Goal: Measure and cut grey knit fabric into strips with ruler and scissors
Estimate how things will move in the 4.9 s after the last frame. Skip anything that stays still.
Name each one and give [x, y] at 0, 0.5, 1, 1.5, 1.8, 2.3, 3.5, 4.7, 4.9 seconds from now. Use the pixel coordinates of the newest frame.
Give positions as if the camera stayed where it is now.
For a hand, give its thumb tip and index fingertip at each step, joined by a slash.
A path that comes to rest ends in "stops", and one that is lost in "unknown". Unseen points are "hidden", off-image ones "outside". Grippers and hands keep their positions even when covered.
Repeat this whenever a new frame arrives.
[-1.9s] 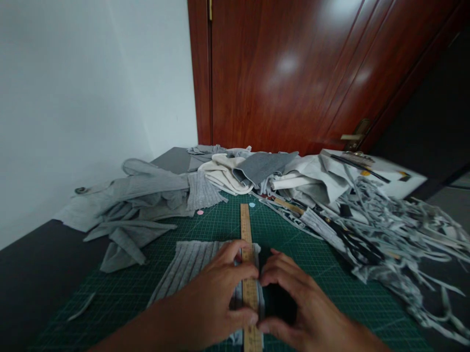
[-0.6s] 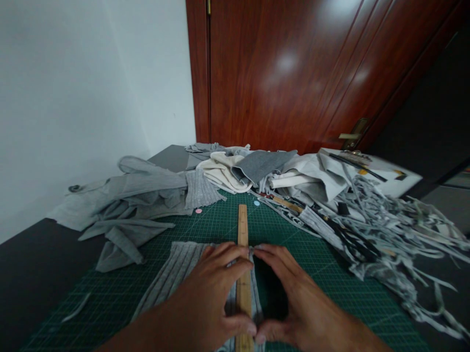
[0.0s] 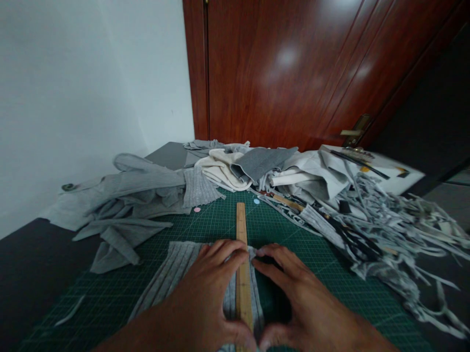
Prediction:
blue tailor's chalk: [256, 201] [256, 201] [256, 201] [256, 201] [256, 201] [256, 203] [248, 249] [254, 260] [253, 260]
left hand: [259, 349]/[255, 262] outside/[257, 254] outside/[256, 255] outside/[253, 249] outside/[255, 251] [249, 321]/[254, 249] [239, 284]/[252, 251] outside/[257, 275] [256, 349]/[256, 279]
right hand: [260, 351]/[248, 265] outside/[248, 265] outside/[248, 265] outside/[248, 263] [260, 283]/[251, 252] [253, 204]/[253, 199] [247, 251]/[251, 249] [263, 265]/[266, 270] [264, 266]/[267, 271]

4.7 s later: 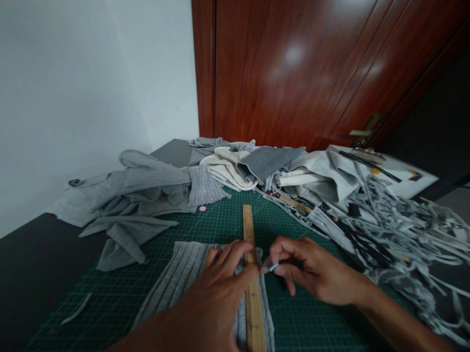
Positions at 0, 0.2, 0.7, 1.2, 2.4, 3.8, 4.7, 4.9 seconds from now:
blue tailor's chalk: [273, 267] [273, 269] [266, 309] [267, 310] [271, 316] [276, 343] [270, 336] [267, 321]
left hand: outside/[265, 278] outside/[264, 281] outside/[262, 287] outside/[266, 271] outside/[267, 274] outside/[264, 260] stops
right hand: [273, 268]/[275, 274] [273, 270]/[277, 275] [268, 319]/[269, 324] [266, 325]/[270, 322] [271, 335]/[270, 329] outside [282, 345]/outside [280, 334]/outside

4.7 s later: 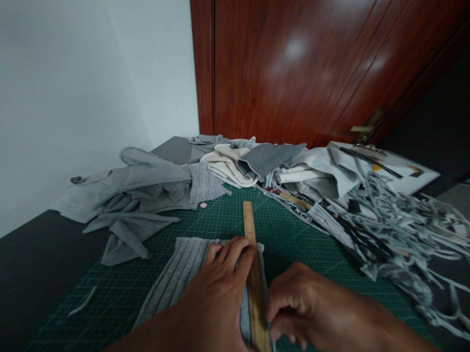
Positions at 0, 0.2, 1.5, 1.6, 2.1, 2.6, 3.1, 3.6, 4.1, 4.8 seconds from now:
wooden ruler: [254, 278] [254, 278] [254, 280] [254, 279] [255, 280] [254, 279] [255, 285] [256, 288] [254, 279] [255, 279]
blue tailor's chalk: [269, 326] [266, 311] [262, 280] [260, 270] [262, 249] [264, 251] [267, 248] [258, 249] [261, 249] [262, 260]
left hand: outside/[262, 256] outside/[263, 255] outside/[261, 271] outside/[262, 266] outside/[263, 257] outside/[266, 259] outside/[267, 275] outside/[274, 274] outside/[267, 268] outside/[262, 272]
right hand: [281, 335]/outside [280, 325]/[279, 348] [270, 289]/[266, 289] [269, 284]/[265, 285] [266, 256]/[264, 254] [270, 259]/[263, 255] [271, 255]/[269, 250] [261, 257]/[256, 251] [263, 259]/[262, 250] [270, 266]/[260, 267]

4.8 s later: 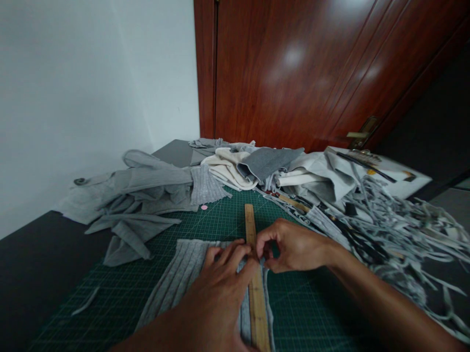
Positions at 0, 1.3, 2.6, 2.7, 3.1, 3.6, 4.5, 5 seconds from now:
blue tailor's chalk: [262, 261] [264, 271] outside outside [278, 315] [266, 290] [265, 271] [268, 304]
left hand: outside/[262, 273] outside/[262, 273] outside/[264, 275] outside/[264, 273] outside/[261, 277] outside/[261, 279] outside/[261, 271] outside/[259, 284]
right hand: [270, 267]/[260, 268] [270, 282]/[265, 277] outside outside [289, 336]/[285, 328] [273, 302]/[269, 296] [267, 279]/[269, 274] [276, 315]/[273, 318]

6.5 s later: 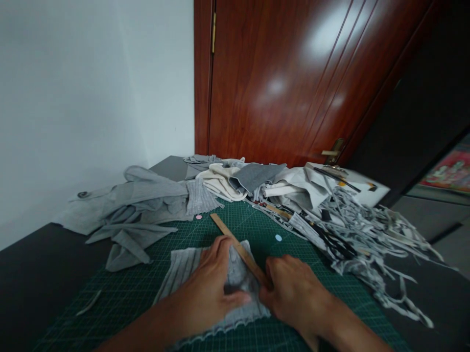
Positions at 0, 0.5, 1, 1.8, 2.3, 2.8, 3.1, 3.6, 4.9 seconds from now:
wooden ruler: [248, 260] [263, 238] [272, 241] [273, 256] [255, 273] [238, 258] [236, 273] [227, 269] [238, 273]
grey ribbed knit fabric piece: [229, 279] [237, 287] [238, 295] [237, 303] [215, 303] stops
left hand: [244, 299]/[242, 246] [231, 274]/[240, 251] [239, 346]/[266, 291] [227, 294]/[238, 264] [241, 251]/[239, 234] [243, 236]/[245, 222] [246, 263]/[235, 235] [235, 268]/[229, 233] [245, 290]/[242, 242]
right hand: [267, 288]/[270, 289] [281, 242]/[278, 249] [289, 247]/[288, 256] [277, 265]/[282, 272] [254, 277]/[260, 288] [242, 264]/[244, 286] [260, 332]/[243, 261] [261, 339]/[233, 242] [263, 350]/[239, 250]

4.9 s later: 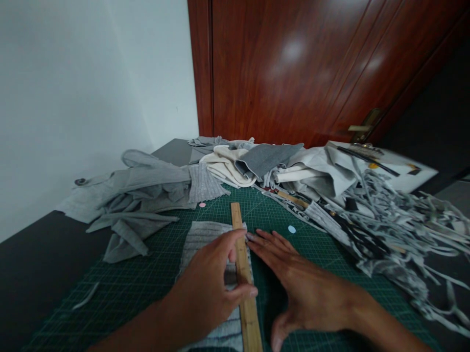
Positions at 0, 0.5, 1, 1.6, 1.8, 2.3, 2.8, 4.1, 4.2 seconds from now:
left hand: [251, 289]/[248, 236] [231, 291]/[251, 242] [235, 282]/[248, 240] [249, 330]/[254, 263] [251, 337]/[254, 264] [250, 337]/[251, 265] [248, 332]/[251, 264] [250, 346]/[252, 263] [251, 345]/[251, 261]
right hand: outside/[245, 244] outside unknown

